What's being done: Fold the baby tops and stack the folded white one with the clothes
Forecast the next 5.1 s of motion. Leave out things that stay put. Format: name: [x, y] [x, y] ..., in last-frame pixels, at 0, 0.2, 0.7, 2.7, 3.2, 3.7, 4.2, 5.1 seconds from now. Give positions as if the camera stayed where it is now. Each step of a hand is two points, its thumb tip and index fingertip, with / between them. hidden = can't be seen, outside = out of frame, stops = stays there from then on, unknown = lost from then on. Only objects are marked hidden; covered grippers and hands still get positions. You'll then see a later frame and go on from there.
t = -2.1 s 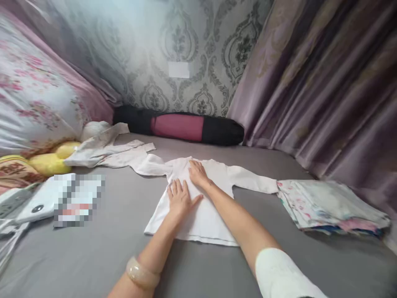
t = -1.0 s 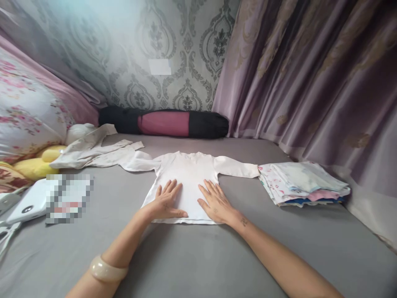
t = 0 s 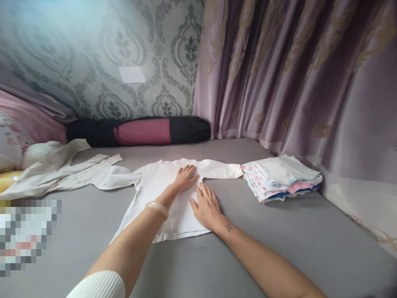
left hand: [198, 176]/[196, 168] [199, 173]/[197, 166] [200, 174]/[198, 166] [194, 176]/[196, 170] [167, 184]/[167, 179] [160, 180]/[155, 171] [161, 182]/[161, 174] [161, 185]/[162, 177]
right hand: [192, 199]/[196, 187] [197, 196]/[197, 187] [237, 167]/[235, 165] [189, 148]/[187, 149] [184, 155]/[183, 154] [172, 154]/[170, 158] unknown

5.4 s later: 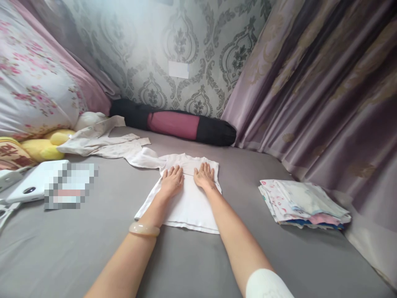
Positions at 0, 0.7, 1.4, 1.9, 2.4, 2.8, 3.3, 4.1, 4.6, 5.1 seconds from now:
left hand: [182, 176]/[183, 169] [182, 176]/[181, 168] [182, 184]/[177, 174] [180, 190]/[175, 179] [180, 190]/[177, 180] [171, 184]/[175, 183] [169, 180]/[173, 180] [154, 166]/[156, 167] [142, 165]/[141, 165] [126, 166]/[127, 165]
right hand: [196, 169]/[203, 163] [207, 165]/[213, 160] [207, 166]/[213, 162] [190, 167]/[193, 161] [188, 168]/[191, 162] [174, 170]/[177, 162] [173, 169]/[175, 162] [166, 162]/[170, 156] [166, 162]/[170, 156] [160, 155]/[158, 154]

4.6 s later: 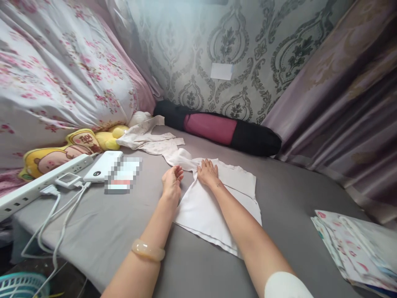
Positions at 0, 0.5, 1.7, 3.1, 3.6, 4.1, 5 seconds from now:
left hand: [178, 167]/[178, 167] [165, 166]/[166, 165] [159, 156]/[163, 156] [214, 180]/[214, 169] [212, 183]/[211, 185] [203, 187]/[204, 184] [205, 185]/[207, 180]
right hand: [199, 166]/[202, 161] [194, 158]/[192, 157] [171, 175]/[161, 173] [217, 164]/[207, 170] unknown

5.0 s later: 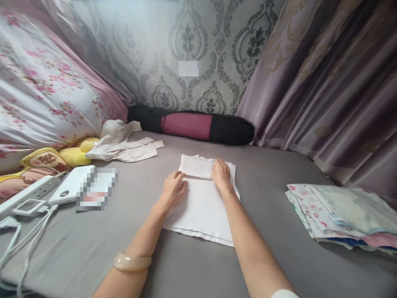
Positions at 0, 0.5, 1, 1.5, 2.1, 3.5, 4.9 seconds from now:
left hand: [185, 182]/[188, 177] [190, 187]/[188, 176] [190, 187]/[189, 177] [190, 187]/[190, 178] [190, 186]/[188, 175] [184, 183]/[180, 173] [195, 189]/[192, 178]
right hand: [215, 167]/[213, 160] [195, 173]/[194, 166] [205, 172]/[207, 164] [207, 171]/[212, 164] [187, 154]/[187, 156] [180, 165]/[182, 157] [201, 164]/[204, 158]

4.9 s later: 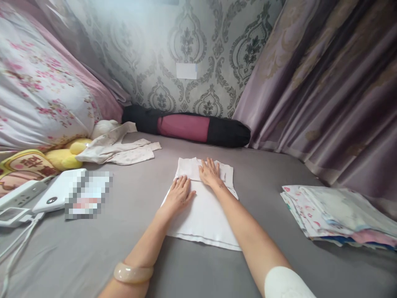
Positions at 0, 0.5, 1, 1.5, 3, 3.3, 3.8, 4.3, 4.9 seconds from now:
white long-sleeved baby top: [203, 196] [203, 196] [203, 196] [203, 196] [204, 197] [203, 195] [205, 198] [206, 210] [205, 198]
left hand: [194, 192]/[190, 180] [193, 192]/[190, 180] [194, 192]/[193, 183] [194, 193]/[192, 182] [200, 232]/[197, 232] [180, 226]/[185, 227] [161, 224]/[172, 217] [158, 243]/[165, 238] [173, 188]/[173, 188]
right hand: [199, 167]/[201, 160] [203, 167]/[204, 162] [212, 178]/[211, 170] [215, 187]/[215, 175] [220, 233]/[211, 232] [237, 232]/[223, 230] [255, 235]/[232, 227] [266, 258]/[243, 250] [243, 201]/[237, 200]

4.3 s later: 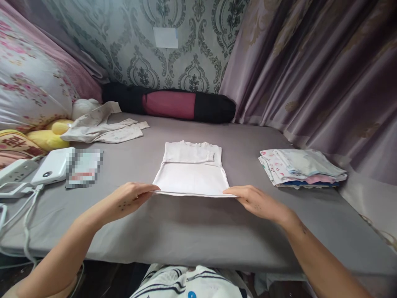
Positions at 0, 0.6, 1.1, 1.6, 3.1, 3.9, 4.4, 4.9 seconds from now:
white long-sleeved baby top: [192, 170] [194, 164] [194, 158] stops
left hand: [153, 194]/[159, 193] [163, 157]/[164, 158] [168, 145]/[168, 148] [170, 143]/[169, 146] [159, 168]/[157, 169] [191, 156]/[190, 150] [191, 155]/[192, 151] [190, 153]/[188, 146]
right hand: [239, 197]/[222, 195] [225, 164]/[221, 164] [223, 151]/[220, 151] [222, 151]/[222, 151] [223, 172]/[226, 175] [193, 156]/[193, 147] [193, 155]/[192, 147] [197, 153]/[201, 146]

